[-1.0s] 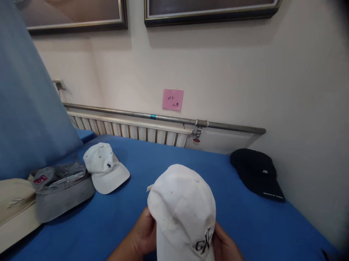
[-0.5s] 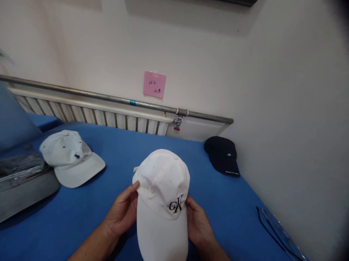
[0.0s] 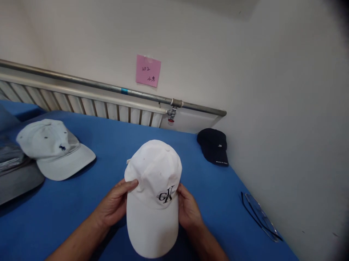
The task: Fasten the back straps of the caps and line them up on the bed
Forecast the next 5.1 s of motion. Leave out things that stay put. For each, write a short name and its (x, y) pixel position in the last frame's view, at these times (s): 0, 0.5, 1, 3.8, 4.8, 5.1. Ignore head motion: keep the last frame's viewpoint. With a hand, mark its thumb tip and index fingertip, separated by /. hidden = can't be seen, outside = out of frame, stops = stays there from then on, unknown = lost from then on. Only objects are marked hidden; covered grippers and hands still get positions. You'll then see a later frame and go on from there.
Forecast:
white cap with CK logo: (154, 194) (153, 182) (164, 200) (145, 177) (141, 181) (142, 181)
left hand: (139, 180)/(145, 176) (135, 171)/(151, 170) (148, 184)/(163, 180) (121, 161)/(128, 154) (132, 175)/(137, 168) (129, 171)/(138, 167)
right hand: (172, 182)/(171, 182) (180, 183)/(172, 182) (193, 200)/(169, 193) (168, 193)/(162, 184) (164, 190)/(160, 187) (165, 190)/(162, 185)

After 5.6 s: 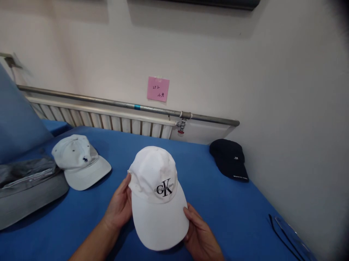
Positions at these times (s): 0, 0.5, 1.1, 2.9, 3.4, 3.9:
white cap with CK logo: (158, 196) (157, 196) (154, 196) (146, 190) stops
left hand: (134, 175)/(144, 169) (134, 177)/(142, 169) (127, 173)/(135, 167) unknown
right hand: (182, 206)/(178, 199) (183, 207)/(179, 200) (182, 209)/(177, 203) (176, 224)/(171, 215) (176, 224)/(173, 217) (178, 224)/(175, 217)

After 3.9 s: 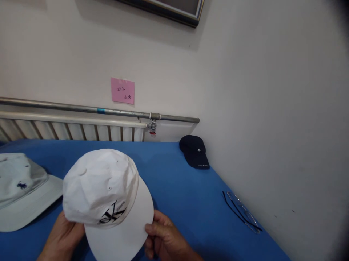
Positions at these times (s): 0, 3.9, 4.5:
white cap with CK logo: (107, 202) (170, 151) (170, 151)
right hand: (144, 228)/(143, 221) (172, 173)/(172, 169) (128, 209)/(122, 213)

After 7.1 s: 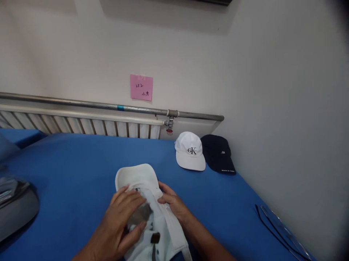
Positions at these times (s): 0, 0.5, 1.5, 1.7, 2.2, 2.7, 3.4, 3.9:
off-white cap with small polo pony logo: (150, 209) (153, 214) (148, 213) (146, 213) (143, 214) (140, 214) (138, 213) (138, 212)
left hand: (144, 221)/(149, 203) (146, 245)/(156, 235) (134, 228)/(139, 230) (133, 228)/(138, 229) (135, 227)/(137, 224) (133, 225)/(137, 222) (136, 222)/(137, 229) (137, 225)/(136, 233)
right hand: (162, 201)/(154, 183) (164, 198)/(160, 183) outside outside (156, 219)/(152, 225) (151, 224)/(148, 228) (149, 227)/(146, 231) (148, 232)/(143, 232)

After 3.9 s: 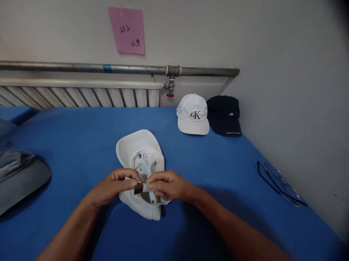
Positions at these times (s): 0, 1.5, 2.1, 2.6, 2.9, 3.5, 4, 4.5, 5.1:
right hand: (149, 187)/(145, 188) (145, 184)/(146, 184) (147, 182)/(150, 184) (145, 182)/(147, 184) (149, 184)/(148, 183) (150, 186)/(151, 187) (147, 186)/(148, 187) (161, 184)/(153, 174) (150, 189)/(151, 190)

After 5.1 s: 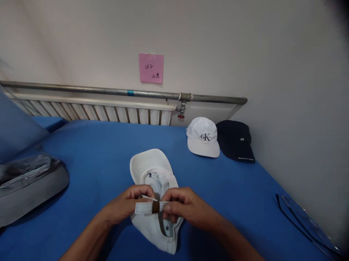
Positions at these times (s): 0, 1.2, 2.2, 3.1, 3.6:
off-white cap with small polo pony logo: (155, 197) (156, 199) (151, 205) stops
left hand: (155, 200)/(151, 206) (154, 203)/(149, 209) (149, 195)/(155, 222) (155, 232)/(157, 228) (159, 239)/(153, 236)
right hand: (163, 209)/(163, 210) (180, 208)/(173, 206) (163, 230)/(159, 223) (165, 232)/(167, 235) (167, 230)/(170, 236)

